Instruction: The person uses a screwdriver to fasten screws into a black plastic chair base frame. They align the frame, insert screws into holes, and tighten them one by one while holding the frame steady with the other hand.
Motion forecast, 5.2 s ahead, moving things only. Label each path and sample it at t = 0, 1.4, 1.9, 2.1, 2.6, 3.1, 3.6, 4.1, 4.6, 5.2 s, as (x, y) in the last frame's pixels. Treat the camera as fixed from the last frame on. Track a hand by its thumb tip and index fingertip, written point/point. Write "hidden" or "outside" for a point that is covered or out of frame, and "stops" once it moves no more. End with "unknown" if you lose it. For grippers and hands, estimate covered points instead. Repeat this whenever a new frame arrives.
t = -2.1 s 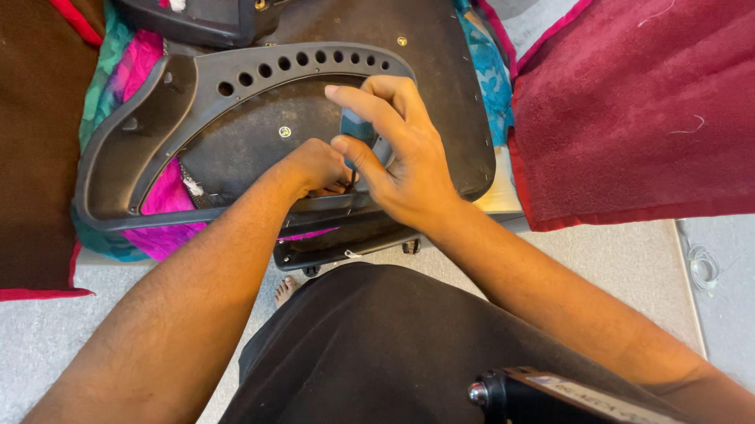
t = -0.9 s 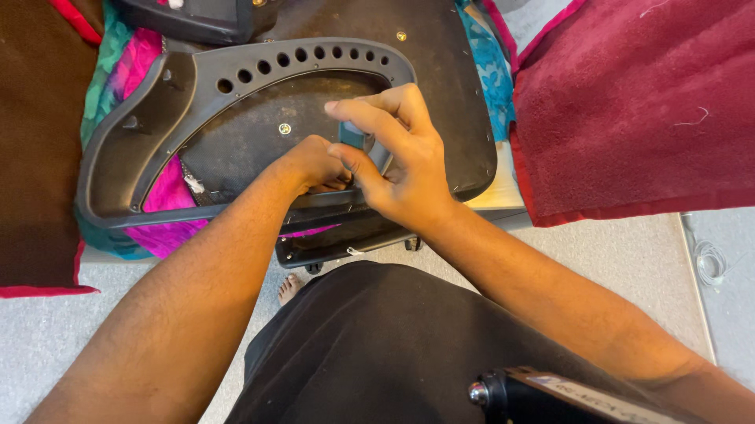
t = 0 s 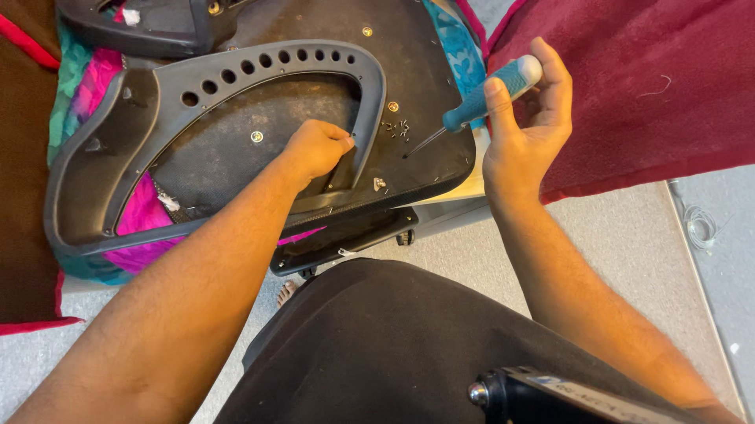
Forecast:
teal-handled screwdriver: (478, 105) (389, 133) (356, 148) (356, 144) (356, 140) (360, 146) (366, 149) (364, 148) (406, 130) (371, 88)
left hand: (350, 142)/(347, 140) (352, 158)/(355, 151) (347, 162)/(353, 156) (347, 162)/(353, 154) (349, 160)/(352, 152) (350, 159)/(353, 153) stops
right hand: (491, 83)/(531, 51) (371, 142)/(378, 138) (357, 163)/(355, 152) (355, 158)/(354, 148) (359, 152)/(357, 143) (356, 158)/(356, 149) (356, 157)/(355, 149) (352, 155)/(354, 148) (391, 87)/(376, 77) (376, 66)/(379, 32)

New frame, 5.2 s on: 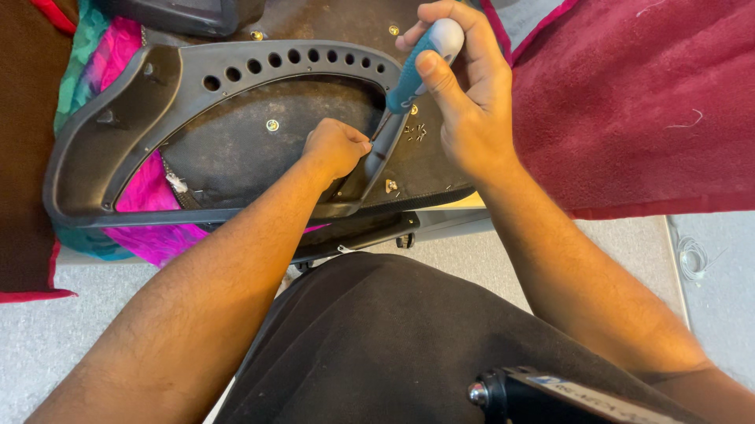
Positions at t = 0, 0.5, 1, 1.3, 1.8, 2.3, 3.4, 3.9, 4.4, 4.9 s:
teal-handled screwdriver: (410, 80) (402, 86) (393, 95) (376, 99) (376, 96) (388, 94) (402, 95) (373, 96) stops
right hand: (419, 58)/(425, 23) (406, 67)/(411, 34) (383, 88)/(395, 43) (379, 103)/(366, 40) (372, 105)/(359, 51) (366, 107)/(370, 54) (374, 88)/(377, 38) (367, 91)/(363, 44) (376, 89)/(364, 42) (348, 111)/(336, 67)

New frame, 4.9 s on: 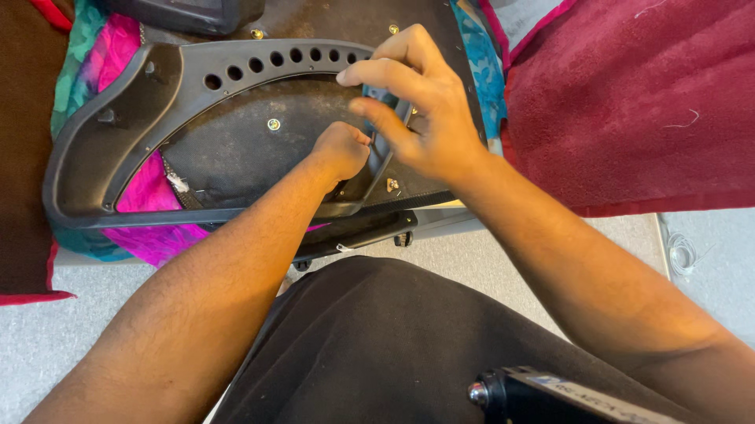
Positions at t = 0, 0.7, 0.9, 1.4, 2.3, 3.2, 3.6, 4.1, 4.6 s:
teal-handled screwdriver: (375, 97) (307, 118) (312, 118) (328, 92) (342, 84) (353, 93) (367, 89) (330, 109) (491, 49)
left hand: (363, 150)/(370, 148) (377, 107)/(396, 86) (320, 92)/(337, 62) (337, 106)/(351, 75) (387, 129)/(400, 99) (392, 126)/(403, 99) (375, 143)/(376, 143) (389, 128)/(398, 111) (381, 152)/(369, 146)
right hand: (348, 113)/(336, 69) (320, 143)/(278, 102) (300, 130)/(279, 93) (309, 105)/(296, 59) (342, 109)/(322, 54) (332, 108)/(329, 59) (345, 96)/(339, 51) (324, 125)/(310, 93) (516, 9)/outside

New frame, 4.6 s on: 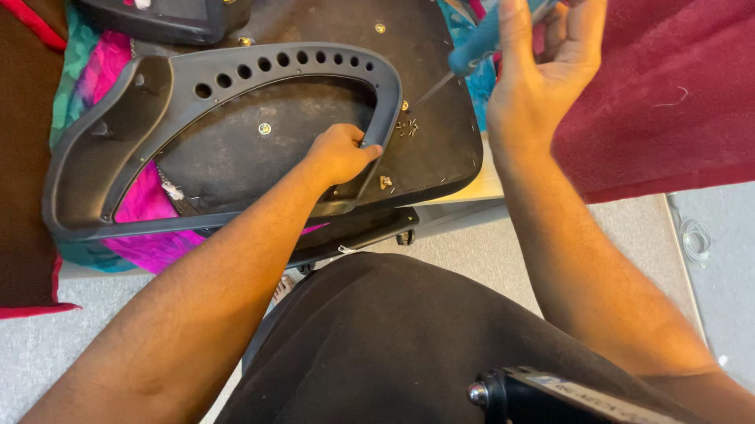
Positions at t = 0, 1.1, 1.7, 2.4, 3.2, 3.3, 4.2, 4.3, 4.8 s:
teal-handled screwdriver: (478, 47) (429, 167) (449, 163) (414, 132) (408, 150) (413, 153) (428, 168) stops
black plastic chair frame with holes: (190, 107) (241, 75) (234, 76) (241, 79) (233, 75) (234, 77) (286, 76) (275, 75) (235, 71)
left hand: (377, 153)/(365, 148) (337, 238)/(352, 190) (381, 199)/(362, 167) (389, 214)/(371, 195) (386, 206)/(376, 179) (385, 200)/(376, 175) (298, 179)/(319, 172) (302, 189)/(321, 181) (315, 193)/(323, 191)
right hand: (501, 6)/outside (393, 164)/(402, 149) (420, 142)/(424, 139) (401, 141)/(406, 133) (386, 159)/(392, 152) (390, 159)/(395, 156) (396, 164)/(400, 162) stops

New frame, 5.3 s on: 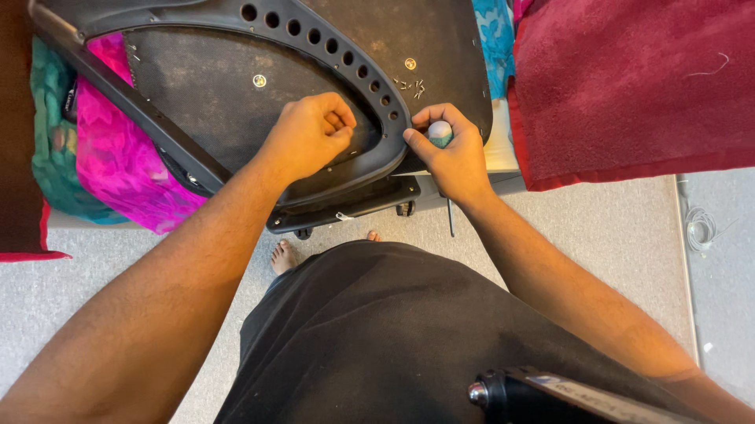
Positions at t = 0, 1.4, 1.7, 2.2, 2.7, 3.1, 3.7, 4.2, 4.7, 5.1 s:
teal-handled screwdriver: (441, 139) (442, 138) (444, 138) (443, 138) (442, 138) (467, 111) (439, 58) (421, 75) (414, 79) (415, 54)
small dark screw: hidden hidden hidden hidden hidden hidden (389, 141) (387, 145) (389, 141) (401, 123)
left hand: (347, 131)/(348, 124) (382, 137)/(377, 131) (385, 136)/(381, 133) (385, 137)/(376, 138) (384, 137)/(380, 137) (382, 150)/(383, 147) (384, 148)/(384, 146) (381, 148)/(385, 145) (384, 145)/(387, 140) (398, 125)/(399, 123)
right hand: (408, 135)/(416, 125) (407, 135)/(414, 123) (409, 134)/(416, 123) (408, 133)/(415, 123) (407, 133)/(414, 123) (468, 59)/(460, 44) (472, 28)/outside (428, 61)/(422, 8) (401, 80)/(410, 22) (405, 57)/(403, 11)

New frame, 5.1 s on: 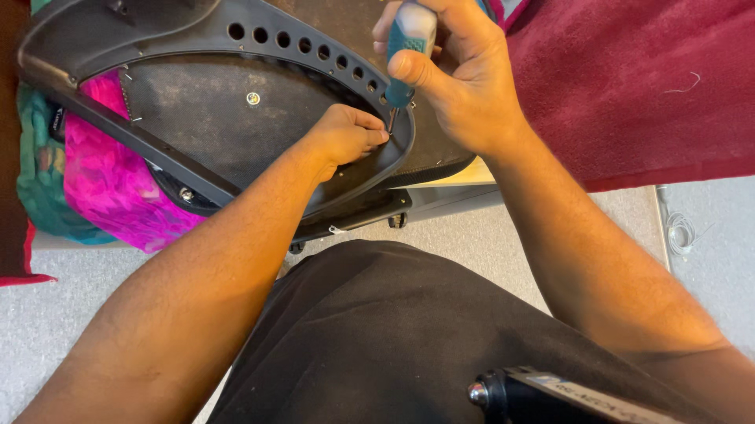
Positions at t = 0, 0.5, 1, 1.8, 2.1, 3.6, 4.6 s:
teal-handled screwdriver: (405, 68) (414, 68) (404, 84) (416, 69) (421, 69) (431, 78) (405, 59)
right hand: (395, 71)/(392, 29) (397, 79)/(404, 19) (402, 81)/(397, 29) (424, 58)/(419, 5) (411, 91)/(415, 41) (405, 54)/(421, 6) (392, 62)/(391, 25)

